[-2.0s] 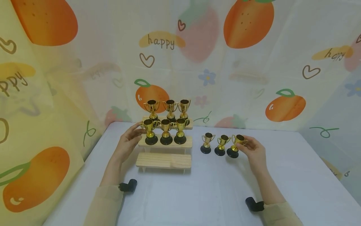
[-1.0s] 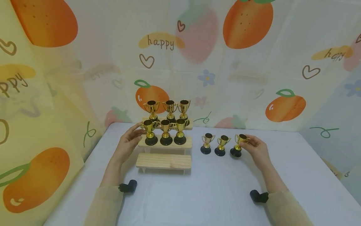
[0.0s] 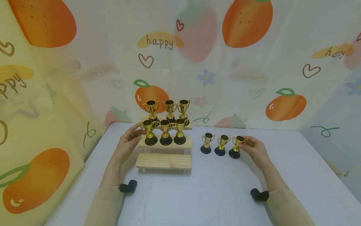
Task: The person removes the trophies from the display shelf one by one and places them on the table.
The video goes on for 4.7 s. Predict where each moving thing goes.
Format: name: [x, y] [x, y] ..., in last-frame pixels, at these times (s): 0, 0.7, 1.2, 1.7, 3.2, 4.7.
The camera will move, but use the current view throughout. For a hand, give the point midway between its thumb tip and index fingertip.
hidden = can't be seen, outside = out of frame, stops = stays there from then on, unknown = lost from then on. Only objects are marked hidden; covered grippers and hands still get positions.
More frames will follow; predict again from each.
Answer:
right hand: [234, 141] [234, 142] [233, 142] [233, 141] [235, 123] [183, 122]

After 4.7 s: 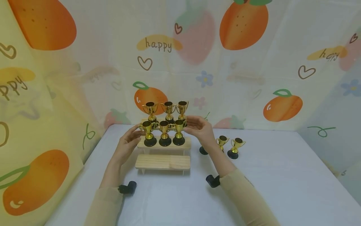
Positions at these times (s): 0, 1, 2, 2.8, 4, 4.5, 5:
small gold trophy with black base: [179, 133] [179, 133] [179, 133] [183, 134] [203, 137] [205, 144] [205, 149]
right hand: [182, 123] [175, 125] [176, 126] [180, 127] [201, 132] [203, 138] [202, 143]

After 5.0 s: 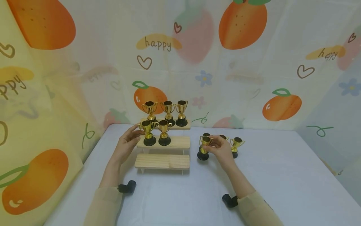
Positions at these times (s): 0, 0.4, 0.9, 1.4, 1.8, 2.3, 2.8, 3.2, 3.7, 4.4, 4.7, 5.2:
right hand: [202, 142] [202, 144] [202, 147] [202, 148] [202, 149] [202, 149] [202, 149] [201, 148] [200, 145] [201, 138] [198, 135] [185, 132]

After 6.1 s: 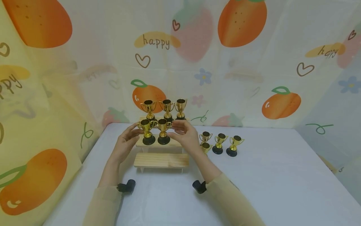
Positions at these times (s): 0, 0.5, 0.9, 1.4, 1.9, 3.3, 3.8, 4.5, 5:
small rose-gold trophy with black base: [163, 132] [163, 132] [163, 132] [163, 132] [164, 133] [184, 132] [194, 131] [211, 131] [220, 134]
right hand: [167, 127] [161, 125] [159, 124] [159, 124] [161, 124] [181, 125] [192, 124] [209, 124] [218, 127]

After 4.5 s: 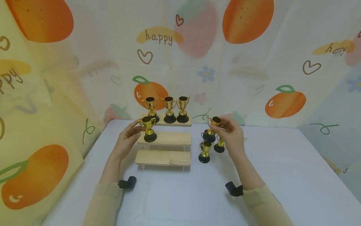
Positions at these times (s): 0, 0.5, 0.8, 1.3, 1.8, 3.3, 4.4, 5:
small rose-gold trophy with black base: [213, 129] [222, 133] [227, 134] [227, 139] [224, 147] [222, 154] stops
right hand: [211, 123] [221, 126] [226, 127] [226, 133] [223, 140] [220, 147] [220, 148] [219, 145]

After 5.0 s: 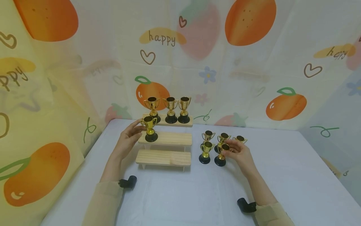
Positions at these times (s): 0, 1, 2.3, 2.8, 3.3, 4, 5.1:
right hand: [219, 146] [219, 134] [172, 132] [160, 127] [152, 123] [147, 123] [145, 122]

